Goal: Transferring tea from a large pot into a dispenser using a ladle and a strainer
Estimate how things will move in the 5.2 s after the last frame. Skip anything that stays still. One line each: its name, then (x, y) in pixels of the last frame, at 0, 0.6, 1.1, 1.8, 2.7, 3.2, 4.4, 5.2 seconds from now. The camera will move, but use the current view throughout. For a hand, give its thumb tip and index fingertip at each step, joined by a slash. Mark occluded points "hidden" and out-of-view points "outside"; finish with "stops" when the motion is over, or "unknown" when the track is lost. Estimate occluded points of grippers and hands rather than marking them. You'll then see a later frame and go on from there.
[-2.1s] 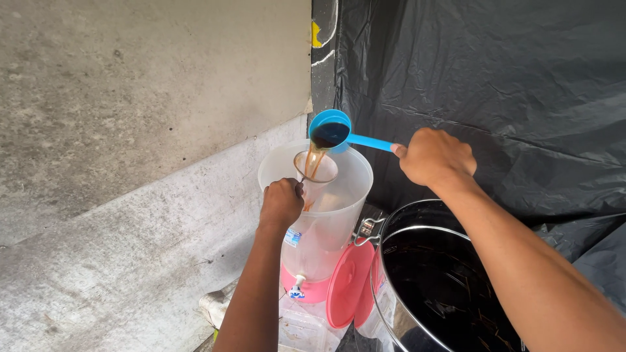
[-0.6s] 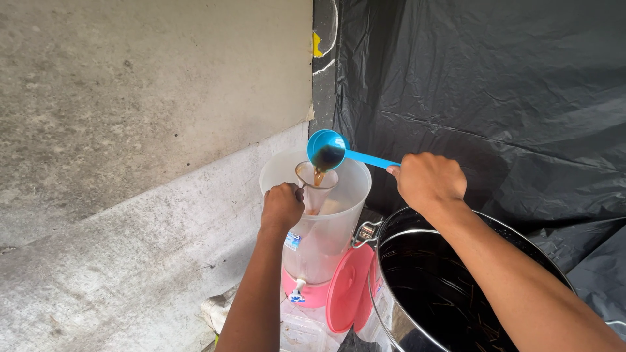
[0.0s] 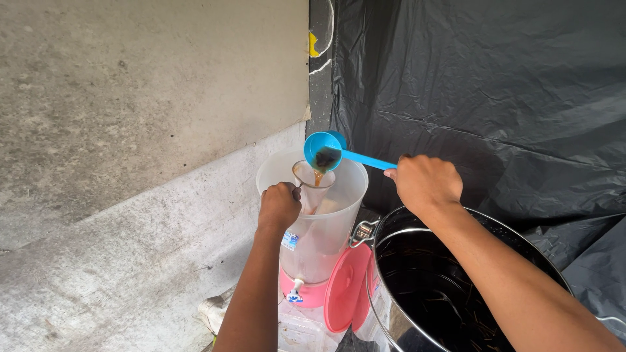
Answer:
blue plastic ladle: (338, 153) (329, 152) (325, 149) (333, 149) (411, 159) hidden (445, 277) (447, 280)
right hand: (391, 171)/(410, 174) (389, 177)/(402, 168) (396, 182)/(403, 168) (399, 189)/(400, 178) (523, 176)/(520, 201) unknown

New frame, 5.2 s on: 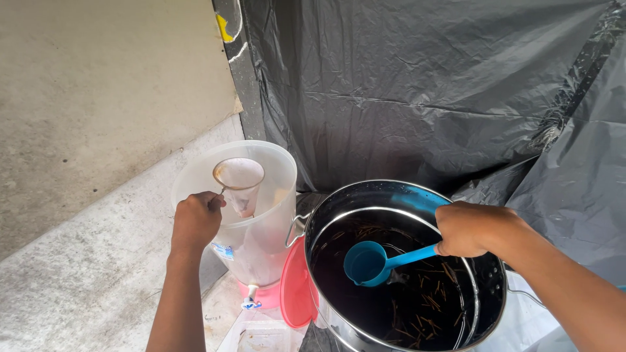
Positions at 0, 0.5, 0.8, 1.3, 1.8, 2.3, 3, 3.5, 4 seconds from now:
blue plastic ladle: (382, 263) (387, 262) (388, 263) (399, 259) (381, 254) (379, 258) (375, 250) (380, 253) (385, 260)
right hand: (437, 251)/(461, 244) (441, 249)/(462, 241) (444, 249)/(465, 241) (449, 248)/(463, 238) (463, 249)/(446, 259) (448, 260)/(430, 269) (472, 257)/(452, 269) (459, 263)/(443, 273) (462, 242)/(470, 244)

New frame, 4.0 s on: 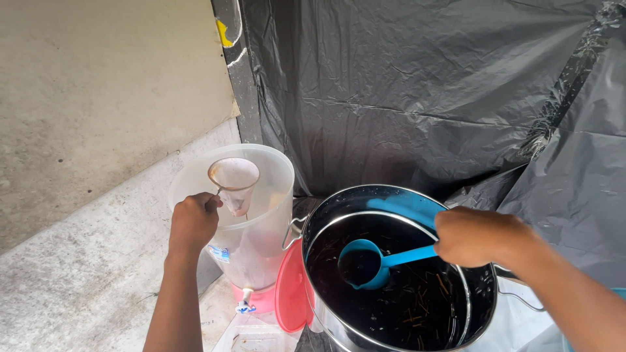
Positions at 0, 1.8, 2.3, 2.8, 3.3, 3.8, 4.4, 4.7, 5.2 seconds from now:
blue plastic ladle: (379, 262) hidden (303, 154) (255, 140) (252, 141) (248, 144) (249, 144) (248, 144) (248, 149)
left hand: (206, 207)/(221, 208) (215, 198)/(216, 212) stops

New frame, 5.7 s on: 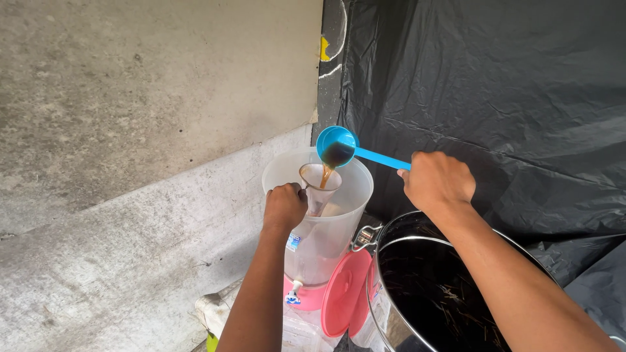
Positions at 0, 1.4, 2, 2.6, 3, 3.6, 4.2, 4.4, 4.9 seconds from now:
blue plastic ladle: (351, 150) (336, 142) (344, 137) (357, 125) (414, 176) (458, 304) (436, 283) (434, 279) (450, 285)
right hand: (406, 176)/(420, 169) (401, 176)/(411, 163) (403, 181)/(411, 171) (413, 175)/(422, 171) (516, 192)/(532, 194) (532, 304)/(558, 309) (484, 278)/(490, 282) (487, 276)/(490, 281) (496, 273)/(494, 287)

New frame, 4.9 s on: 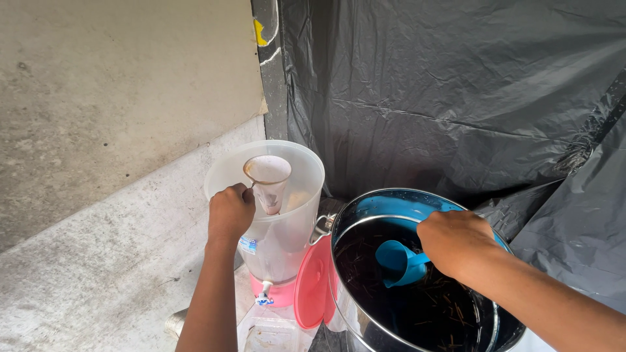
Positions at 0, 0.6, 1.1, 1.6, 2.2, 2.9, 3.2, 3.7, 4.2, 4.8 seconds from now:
blue plastic ladle: (407, 262) (414, 267) (406, 245) (422, 282) (420, 261) (430, 238) (427, 233) (388, 182) (311, 133) (292, 130)
right hand: (448, 243)/(448, 257) (470, 267)/(451, 278) (452, 267)/(439, 287) (483, 263)/(479, 269) (511, 251)/(517, 251) (536, 232)/(577, 246) (533, 227)/(561, 247) (497, 174)/(520, 197) (384, 128)/(407, 134) (349, 138)/(363, 143)

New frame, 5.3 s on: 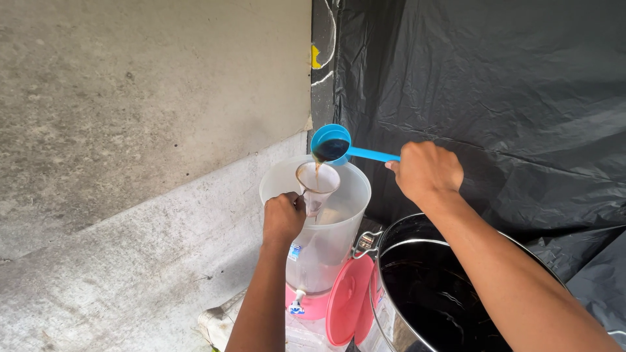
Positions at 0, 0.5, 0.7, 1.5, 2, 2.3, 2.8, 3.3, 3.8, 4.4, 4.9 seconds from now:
blue plastic ladle: (345, 150) (342, 151) (341, 151) (342, 152) (344, 154) (342, 152) (340, 150) (335, 150) (333, 150) (386, 155) (462, 253)
left hand: (298, 203)/(299, 207) (297, 204)/(298, 206) (298, 204)/(298, 206) (297, 203)/(298, 206) (297, 202)/(298, 206) (297, 202)/(298, 206) (297, 203)/(298, 206) (297, 203)/(299, 206) (297, 203)/(298, 206) (297, 203)/(294, 213) (296, 202)/(290, 216)
right hand: (397, 165)/(411, 167) (393, 168)/(410, 168) (391, 169)/(409, 168) (395, 175)/(410, 169) (397, 176)/(410, 167) (397, 176)/(410, 168) (396, 174)/(409, 165) (397, 175)/(409, 167) (398, 178)/(410, 170) (468, 166)/(487, 170) (566, 269)/(585, 279)

